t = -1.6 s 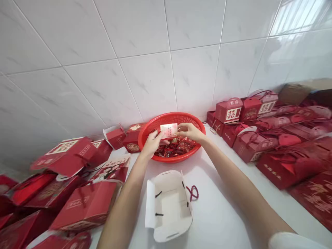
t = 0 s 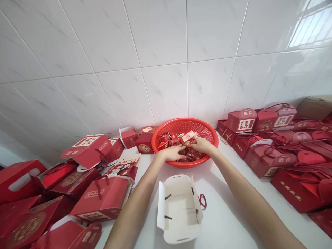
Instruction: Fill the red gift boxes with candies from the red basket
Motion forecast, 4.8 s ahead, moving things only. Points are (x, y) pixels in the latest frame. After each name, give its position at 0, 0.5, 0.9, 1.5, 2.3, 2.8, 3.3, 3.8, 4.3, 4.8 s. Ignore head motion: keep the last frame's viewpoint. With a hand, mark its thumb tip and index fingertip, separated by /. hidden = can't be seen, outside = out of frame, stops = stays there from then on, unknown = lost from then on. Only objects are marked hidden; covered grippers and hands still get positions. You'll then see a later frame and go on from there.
handful of red and orange wrapped candies: hidden (189, 144) (187, 138) (187, 140) (193, 137) (194, 134) (195, 136) (194, 135) (194, 136) (197, 136)
left hand: (187, 159)/(189, 148) (185, 162)/(189, 155) (186, 139)/(185, 138) (183, 141)/(185, 133) (182, 145)/(185, 144) (184, 149)/(188, 144) (185, 148)/(189, 149) (184, 156)/(189, 153) (186, 136)/(188, 138) (190, 163)/(195, 159)
right hand: (191, 146)/(195, 148) (191, 146)/(186, 143) (190, 139)/(184, 135) (189, 133)/(194, 136) (196, 134)/(195, 130) (194, 133)/(197, 132) (192, 132)/(196, 135) (190, 133)/(194, 136) (189, 135)/(194, 137) (194, 132)/(197, 132)

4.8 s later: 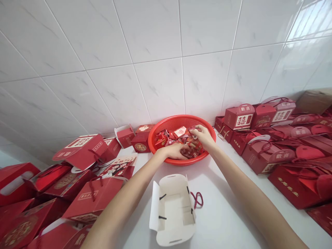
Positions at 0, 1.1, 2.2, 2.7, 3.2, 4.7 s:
small red candy packet with white label: hidden (182, 142) (177, 129) (178, 133) (182, 143) hidden
left hand: (186, 161)/(191, 157) (188, 146)/(186, 147) (183, 128)/(181, 133) (179, 128)/(181, 132) (187, 150)/(191, 140) (192, 148)/(192, 143)
right hand: (190, 130)/(192, 130) (190, 126)/(192, 127) (187, 132)/(191, 130) (191, 125)/(193, 126) stops

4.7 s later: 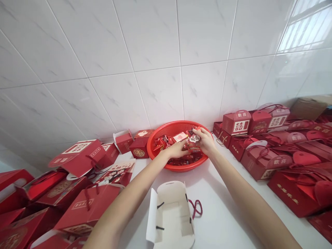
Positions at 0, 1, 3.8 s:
handful of red and orange wrapped candies: (195, 138) (194, 138) (207, 157)
red snack packet with gold characters: (187, 147) (170, 149) hidden
left hand: (191, 154)/(191, 149) (170, 141)/(171, 137) unknown
right hand: (191, 130)/(195, 131) (191, 129)/(192, 130) (187, 142)/(187, 142)

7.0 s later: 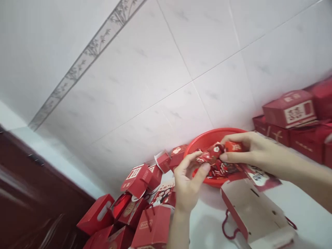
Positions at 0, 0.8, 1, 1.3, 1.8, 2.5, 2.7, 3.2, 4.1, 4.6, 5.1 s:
handful of red and orange wrapped candies: (249, 166) (254, 166) (253, 167) (252, 166) (255, 165) (256, 169) (261, 173) (259, 170) (258, 171) (257, 168) (249, 171)
red snack packet with gold characters: (211, 155) (211, 155) (211, 157) (210, 156) (207, 158) (209, 157) (211, 160) (211, 157) (208, 157) (213, 157) (206, 164)
left hand: (208, 164)/(202, 153) (209, 162)/(202, 151) (208, 161)/(201, 151) (206, 161)/(200, 151) (205, 161)/(198, 148) (206, 162)/(202, 151) (206, 163)/(203, 152) (213, 169)/(203, 148) (212, 166)/(201, 147) (215, 170)/(202, 145) (215, 165)/(213, 151)
right hand: (218, 159)/(226, 159) (223, 163)/(229, 159) (223, 165)/(225, 158) (224, 167)/(222, 158) (227, 162)/(226, 156) (229, 162)/(229, 159) (228, 163)/(223, 155) (230, 165)/(232, 161) (229, 164)/(231, 159) (229, 167)/(235, 159) (223, 170)/(226, 163)

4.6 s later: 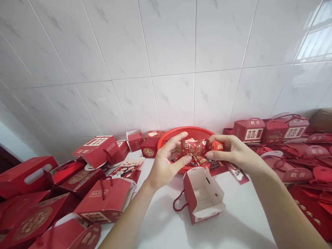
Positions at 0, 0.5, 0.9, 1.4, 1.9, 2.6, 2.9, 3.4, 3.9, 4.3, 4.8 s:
handful of red and orange wrapped candies: (228, 160) (222, 162) (219, 171) (220, 175) (225, 182) (197, 192) stops
red snack packet with gold characters: (193, 147) (185, 151) (182, 148) (181, 147) (183, 150) (183, 151) (192, 157) stops
left hand: (192, 157)/(187, 135) (193, 153)/(194, 143) (185, 145)/(187, 139) (186, 146)/(187, 141) (187, 148)/(188, 141) (188, 150)/(189, 144) (195, 156)/(197, 147) (191, 152)/(197, 149) (192, 155)/(196, 147) (187, 149)/(193, 150) (186, 149)/(193, 150)
right hand: (206, 157)/(210, 153) (200, 158)/(202, 154) (195, 168)/(200, 169) (193, 169)/(200, 173) (196, 164)/(201, 174) (195, 155)/(196, 155) (198, 154)/(200, 157) (202, 150)/(204, 156) (202, 151)/(201, 153) (205, 146)/(205, 150) (202, 149)/(202, 150)

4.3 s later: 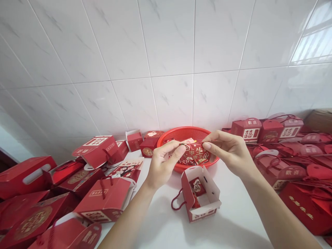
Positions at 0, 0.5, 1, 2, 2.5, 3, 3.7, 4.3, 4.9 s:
red snack packet with gold characters: (194, 154) (193, 154) (192, 156) (191, 143) (194, 143) (192, 142) (202, 154) (201, 194) (193, 200)
left hand: (186, 147)/(192, 148) (186, 147)/(192, 148) (187, 147)/(193, 146) (182, 143)/(184, 152) (184, 144)/(184, 155) (185, 145)/(185, 154) (191, 154)/(193, 157) (182, 181)/(197, 175) (182, 186)/(196, 180)
right hand: (203, 144)/(204, 148) (201, 147)/(201, 148) (198, 148)/(198, 152) (193, 153)/(197, 161) (196, 154)/(201, 164) (197, 150)/(200, 161) (206, 155)/(217, 168) (207, 182)/(212, 189) (214, 183)/(211, 184)

